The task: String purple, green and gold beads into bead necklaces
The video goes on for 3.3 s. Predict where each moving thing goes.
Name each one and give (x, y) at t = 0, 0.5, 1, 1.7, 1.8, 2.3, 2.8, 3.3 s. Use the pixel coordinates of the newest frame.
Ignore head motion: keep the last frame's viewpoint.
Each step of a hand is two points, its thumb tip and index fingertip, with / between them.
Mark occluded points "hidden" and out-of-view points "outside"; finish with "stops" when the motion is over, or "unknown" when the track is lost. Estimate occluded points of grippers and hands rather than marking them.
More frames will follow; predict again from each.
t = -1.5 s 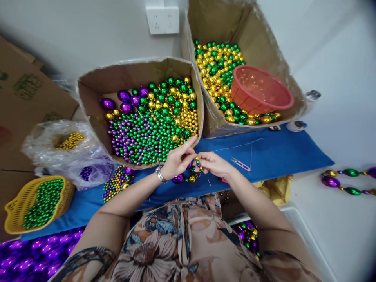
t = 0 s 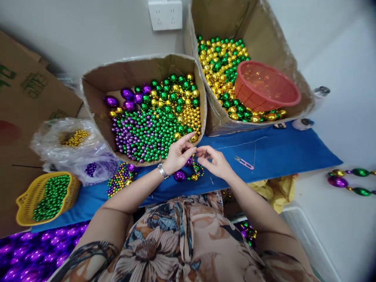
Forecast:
left hand: (197, 150)/(197, 133) (197, 148)/(195, 133) (197, 151)/(196, 135) (197, 150)/(197, 135) (198, 150)/(197, 135) (192, 149)/(194, 148) (182, 153)/(184, 158) (188, 155)/(188, 161)
right hand: (196, 159)/(194, 152) (198, 159)/(197, 161) (194, 164)/(194, 165) (191, 158)/(190, 153) (193, 155)/(191, 154) (198, 155)/(195, 158) (197, 161)/(196, 166) (210, 144)/(211, 152)

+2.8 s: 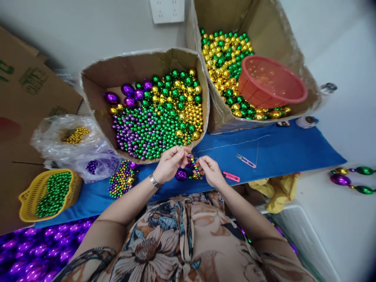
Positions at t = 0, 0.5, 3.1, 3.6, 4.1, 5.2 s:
purple, green and gold bead necklace: (191, 168) (191, 170) (189, 182) (185, 178) (187, 179) (190, 178)
left hand: (185, 151)/(186, 156) (191, 152)/(190, 159) (214, 119)/(208, 137) (191, 132)/(191, 139) (188, 143)/(187, 153) (185, 162)/(185, 167)
right hand: (199, 159)/(198, 164) (213, 142)/(214, 150) (213, 150)/(228, 139) (202, 156)/(202, 148) (199, 158)/(198, 156) (193, 172)/(187, 167)

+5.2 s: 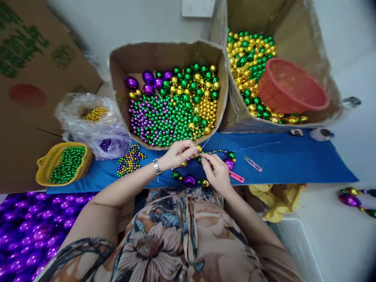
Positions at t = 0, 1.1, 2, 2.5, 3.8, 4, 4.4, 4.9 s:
left hand: (197, 149)/(196, 155) (191, 143)/(189, 141) (196, 150)/(193, 151) (192, 155)/(189, 154) (182, 151)/(178, 149) (183, 151)/(180, 148) (182, 155)/(182, 156) (185, 161)/(187, 156)
right hand: (203, 161)/(197, 156) (203, 145)/(202, 148) (194, 155)/(193, 153) (198, 161)/(196, 154) (197, 154)/(197, 158) (197, 154)/(196, 156) (188, 153)/(189, 155) (188, 156)/(189, 159)

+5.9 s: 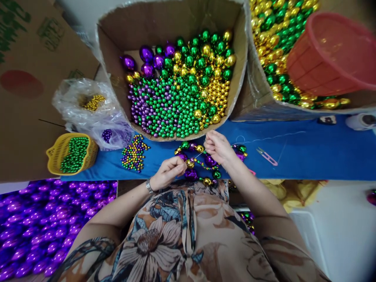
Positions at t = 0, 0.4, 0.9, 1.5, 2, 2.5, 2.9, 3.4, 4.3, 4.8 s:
purple, green and gold bead necklace: (202, 163) (203, 162) (206, 162) (203, 164) (205, 162) (205, 162) (204, 162) (205, 165) (218, 160) (214, 161)
pink thread snips: (267, 157) (267, 157) (267, 157) (267, 157) (267, 157) (267, 157) (267, 157) (267, 157) (264, 150) (231, 156)
left hand: (184, 167)/(180, 172) (186, 147)/(194, 150) (192, 145)/(194, 148) (191, 143)/(193, 147) (191, 143)/(193, 146) (185, 149)/(184, 156) (189, 157)/(185, 164) (195, 147)/(197, 149) (213, 159)/(217, 152) (214, 160)/(219, 144)
right hand: (205, 132)/(210, 138) (215, 141)/(211, 144) (198, 132)/(193, 129) (194, 154)/(190, 149) (196, 150)/(199, 152) (214, 133)/(215, 137) (204, 132)/(210, 135) (199, 155)/(199, 152) (261, 150)/(260, 147) (235, 154)/(228, 153)

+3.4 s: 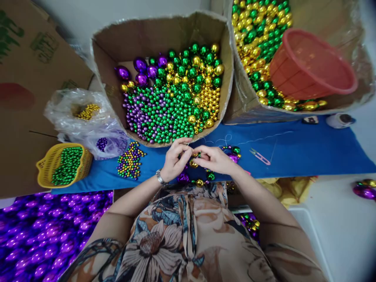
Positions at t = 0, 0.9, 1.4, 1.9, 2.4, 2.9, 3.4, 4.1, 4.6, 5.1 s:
purple, green and gold bead necklace: (201, 168) (214, 163) (210, 164) (209, 164) (214, 161) (212, 162) (206, 164) (204, 164) (213, 162) (216, 163)
pink thread snips: (260, 157) (259, 151) (227, 157) (214, 157) (255, 158) (260, 160) stops
pink lighter: (247, 172) (247, 172) (247, 172) (247, 172) (247, 172) (237, 161) (218, 149) (217, 149) (238, 152) (254, 155)
left hand: (191, 152)/(193, 153) (209, 162)/(212, 155) (209, 163)/(214, 147) (209, 164)/(216, 148) (206, 159)/(210, 141) (208, 162)/(216, 143) (208, 163)/(215, 141) (208, 161)/(213, 137) (220, 141)/(219, 110) (219, 115)/(214, 73)
right hand: (195, 159)/(195, 156) (254, 150)/(253, 147) (229, 156)/(223, 156) (217, 158)/(212, 159) (250, 159)/(252, 154) (234, 166)/(229, 160) (211, 151)/(212, 153) (212, 152)/(214, 150) (245, 151)/(246, 151) (295, 135)/(276, 137)

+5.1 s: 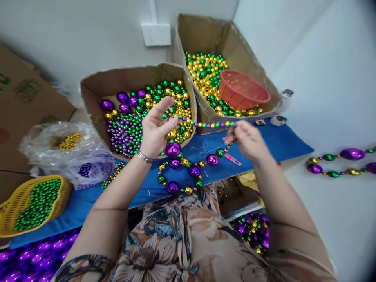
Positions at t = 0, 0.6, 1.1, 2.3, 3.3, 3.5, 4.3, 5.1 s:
purple, green and gold bead necklace: (191, 158) (222, 104) (250, 36) (321, 81) outside outside (309, 281) hidden
left hand: (183, 122)/(175, 98) (169, 113)/(167, 97) (182, 144)/(185, 136) (222, 169)/(217, 158) (205, 173)/(203, 162) (210, 177)/(207, 166) (215, 184)/(213, 174) (221, 216)/(233, 215)

